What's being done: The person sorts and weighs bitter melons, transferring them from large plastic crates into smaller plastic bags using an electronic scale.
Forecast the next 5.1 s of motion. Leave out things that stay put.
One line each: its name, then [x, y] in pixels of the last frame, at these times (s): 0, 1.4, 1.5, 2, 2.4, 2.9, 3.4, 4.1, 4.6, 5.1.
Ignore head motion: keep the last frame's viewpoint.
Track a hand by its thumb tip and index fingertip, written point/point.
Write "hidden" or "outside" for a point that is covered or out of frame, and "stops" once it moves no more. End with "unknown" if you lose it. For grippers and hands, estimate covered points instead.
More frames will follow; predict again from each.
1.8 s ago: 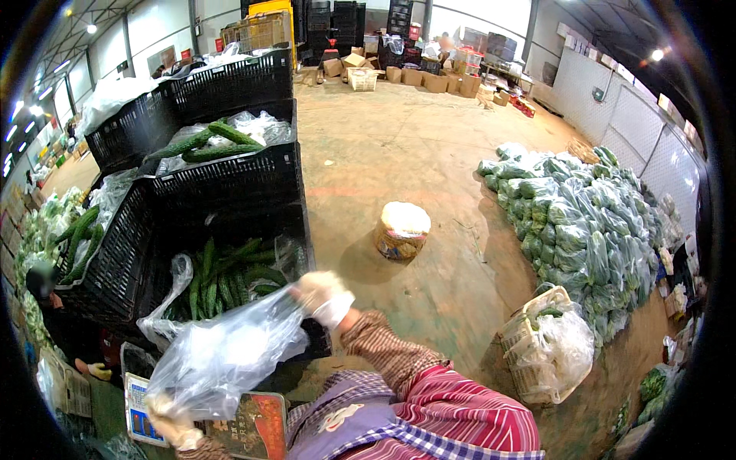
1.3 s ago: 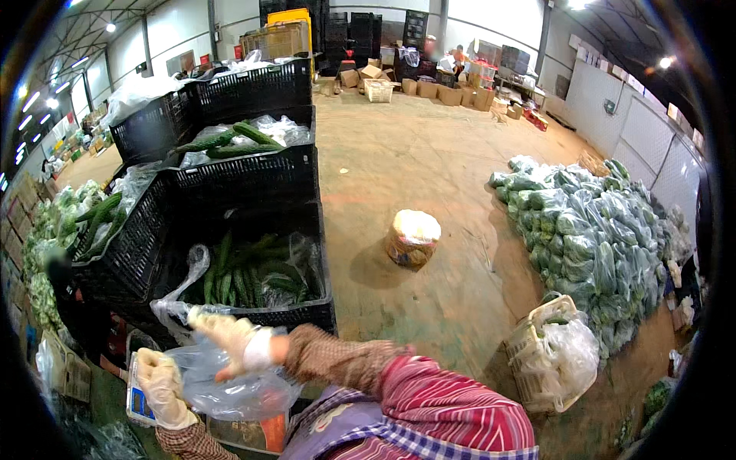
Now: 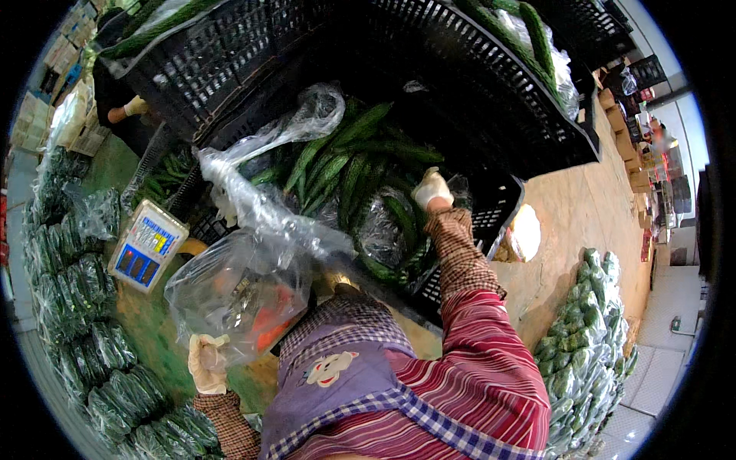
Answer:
clear plastic bag: [238, 293] [232, 333] [229, 333] [198, 368] [205, 347] [227, 313] [226, 305] [228, 308] [234, 307] [238, 304]
pair of curved green cucumbers: hidden [381, 220] [356, 231] [224, 277] [241, 294] [232, 307] stops
straight green cucumber: hidden hidden hidden hidden hidden [372, 175] [375, 187] [404, 94] [547, 27] [566, 91]
left hand: [190, 341]/[206, 341] [163, 343]/[161, 299] [159, 342]/[159, 299] [160, 391]/[157, 358] [165, 388]/[151, 354] [184, 355]/[171, 325] [185, 338]/[174, 311] [183, 331]/[177, 300] [189, 325]/[183, 295] [193, 322]/[188, 296]
right hand: [419, 200]/[421, 185] [430, 195]/[378, 136] [390, 206]/[332, 156] [212, 293]/[198, 264] [235, 317]/[226, 304] [359, 192]/[364, 193] [371, 193]/[362, 203] [381, 195]/[399, 156] [528, 50]/[533, 34] [398, 216]/[404, 209]

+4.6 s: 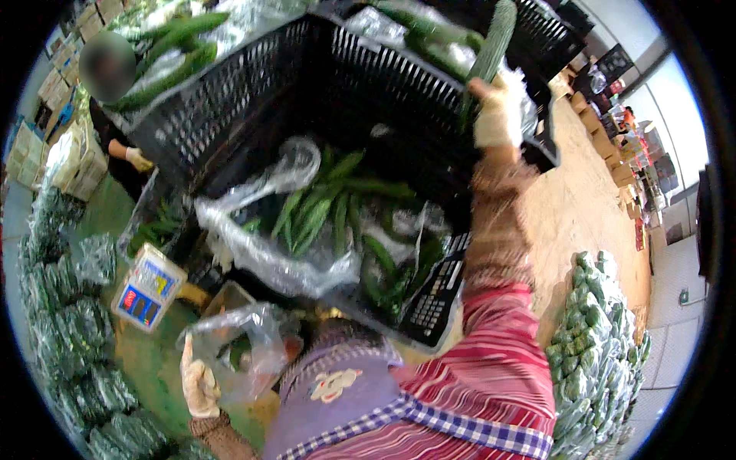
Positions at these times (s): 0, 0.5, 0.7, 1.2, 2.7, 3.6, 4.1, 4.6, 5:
clear plastic bag: [239, 348] [243, 346] [240, 345] [236, 349] [228, 352] [215, 376] [209, 379] [235, 350] [235, 348]
straight green cucumber: [489, 58] [515, 113] stops
pair of green cucumbers: hidden [374, 248] [378, 245] [353, 200] [351, 183] [279, 262] [259, 319] [251, 347] [251, 347]
left hand: [198, 363]/[191, 339] [202, 361]/[196, 339] [201, 363]/[195, 342] [206, 376]/[200, 357] [188, 390]/[199, 380] [187, 405]/[174, 379] [186, 424]/[164, 397] [193, 402]/[180, 380] [186, 386]/[177, 369]
right hand: [471, 86]/[475, 68] [384, 257]/[389, 250] [384, 256]/[391, 246] [337, 224]/[364, 201] [332, 200]/[333, 199] [248, 303]/[222, 258] [232, 374]/[230, 368] [363, 189]/[364, 168] [320, 211]/[307, 202]

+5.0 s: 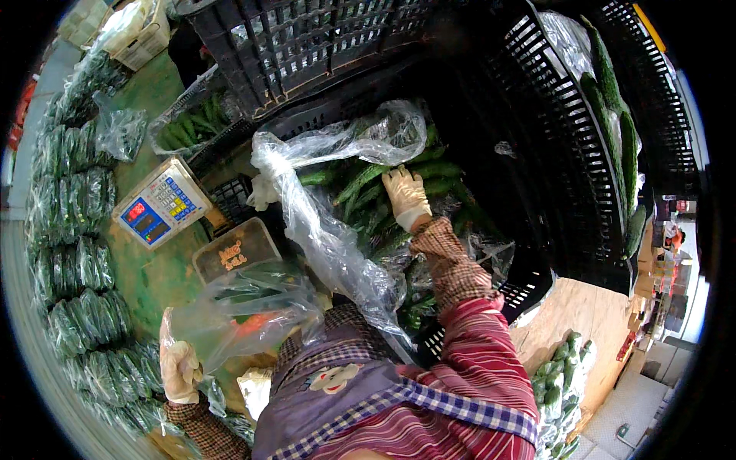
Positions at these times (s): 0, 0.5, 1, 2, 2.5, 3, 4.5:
clear plastic bag: [247, 313] [240, 332] [191, 374] [242, 307] [252, 298] [244, 303] [205, 378]
clear plastic crate liner: [305, 207] [305, 207] [305, 207] [311, 211] [294, 221] stops
pair of green cucumbers: [414, 181] [472, 220] [223, 318] [250, 287] hidden hidden hidden
pair of green cucumbers: hidden hidden hidden [376, 180] [362, 199] [381, 196] [238, 301]
left hand: [177, 344]/[170, 313] [179, 360]/[167, 316] [154, 381]/[147, 336] [181, 351]/[166, 311] [190, 340]/[178, 303] [184, 348]/[175, 313] [169, 348]/[186, 342]
right hand: [398, 192]/[388, 175] [500, 222]/[492, 175] [207, 355]/[187, 340] [397, 58]/[384, 44] [358, 188]/[352, 185] [392, 195]/[383, 175] [241, 269]/[219, 248]

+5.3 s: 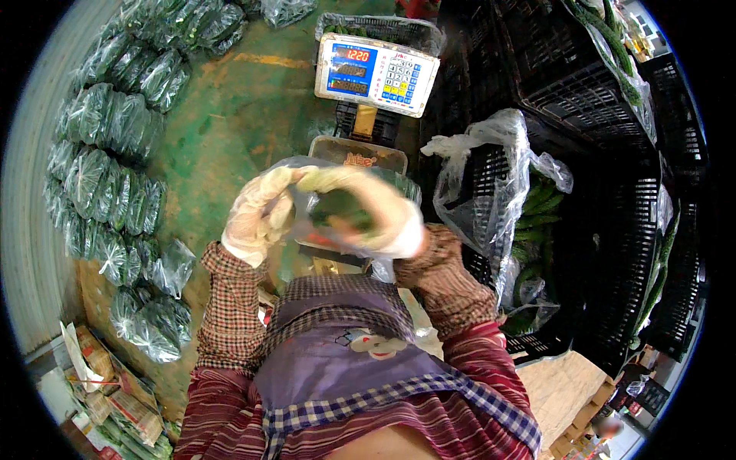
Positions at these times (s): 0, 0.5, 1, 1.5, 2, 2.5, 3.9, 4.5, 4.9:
clear plastic bag: [339, 213] [374, 210] [370, 243] [375, 228] [371, 206] [388, 208] [371, 197] [396, 189] [381, 193]
pair of green cucumbers: hidden hidden hidden hidden [486, 238] [556, 254] [363, 200] hidden hidden
pair of green cucumbers: hidden hidden hidden hidden hidden hidden [530, 180] [518, 190] [575, 233]
left hand: [281, 171]/[309, 174] [343, 201]/[345, 178] [349, 170]/[361, 150] [309, 169]/[320, 148] [308, 182]/[308, 172] [335, 170]/[334, 163] [276, 182]/[285, 147] [292, 182]/[315, 147] [296, 174]/[302, 139]
right hand: [331, 228]/[319, 184] [363, 168]/[332, 169] [472, 407]/[489, 402] [550, 303]/[549, 290] [467, 232]/[463, 222] [576, 264]/[581, 254] [505, 195]/[506, 193] [497, 192]/[496, 194] [558, 274]/[563, 224]

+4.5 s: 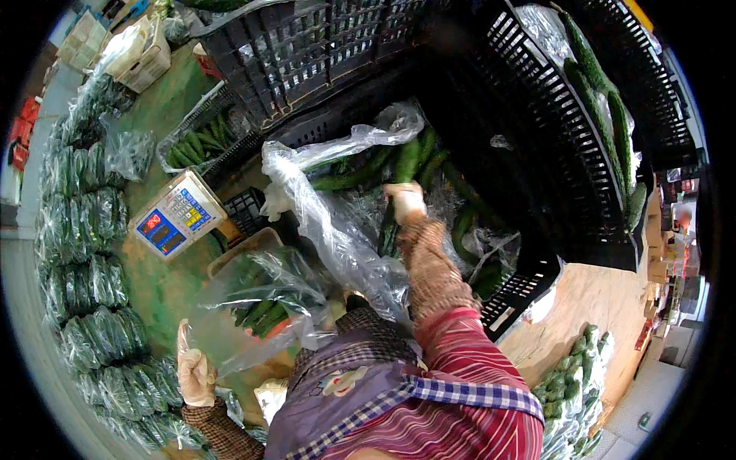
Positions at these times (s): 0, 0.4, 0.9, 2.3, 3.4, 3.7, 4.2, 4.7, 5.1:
clear plastic bag: [262, 308] [251, 323] [230, 335] [272, 296] [269, 305] [269, 309] [234, 300] stops
pair of green cucumbers: [406, 167] [458, 216] [242, 320] hidden hidden hidden hidden hidden hidden
pair of thick green cucumbers: hidden hidden hidden [422, 181] [463, 169] [448, 141] [415, 145] [414, 144] [427, 131]
left hand: [195, 365]/[190, 327] [193, 357]/[184, 323] [188, 373]/[184, 338] [198, 340]/[192, 315] [199, 337]/[196, 315] [203, 342]/[209, 327] [374, 292]/[393, 237] [405, 210]/[412, 200] [298, 250]/[294, 237]
right hand: [386, 189]/[389, 188] [458, 291]/[439, 211] [248, 318]/[233, 302] [414, 209]/[429, 210] [446, 180]/[459, 140] [428, 192]/[504, 134] [418, 201]/[491, 147] [428, 184]/[485, 137] [418, 192]/[453, 131]

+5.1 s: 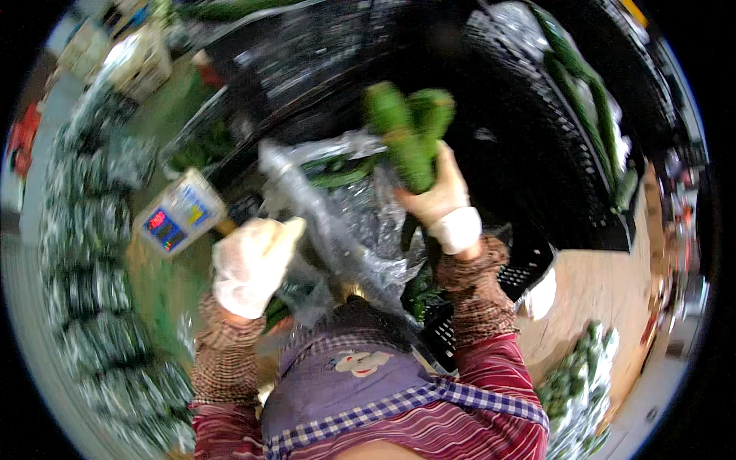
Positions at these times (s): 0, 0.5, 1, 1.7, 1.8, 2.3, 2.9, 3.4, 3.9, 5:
clear plastic bag: [282, 301] [229, 319] [237, 302] [259, 290] [259, 290] [260, 289] [251, 307] [212, 320] [214, 317] [248, 298]
clear plastic crate liner: [322, 219] [322, 219] [322, 219] [322, 219] [322, 219] [328, 202] [326, 208] stops
pair of thick green cucumbers: [412, 132] [290, 278] [260, 304] [260, 304] [260, 304] [260, 304] hidden hidden hidden hidden
short green cucumber: hidden hidden hidden hidden hidden [384, 189] [375, 246] [198, 281] [242, 290] [242, 290]
long green cucumber: hidden hidden hidden hidden hidden [407, 207] [450, 198] [203, 259] [239, 261] [620, 94]
left hand: [283, 237]/[281, 224] [208, 334]/[177, 325] [176, 339]/[183, 339] [190, 335]/[194, 339] [190, 334]/[194, 339] [187, 329]/[196, 328] [187, 324]/[189, 298] [165, 321]/[166, 293] [160, 327]/[161, 300] [162, 328]/[159, 303]
right hand: [397, 186]/[430, 129] [210, 349]/[185, 298] [252, 300]/[248, 286] [348, 154]/[365, 164] [347, 149]/[360, 159] [401, 170]/[379, 176] [377, 350]/[362, 273] [239, 326]/[201, 286] [262, 311]/[251, 282] [400, 200]/[405, 191]

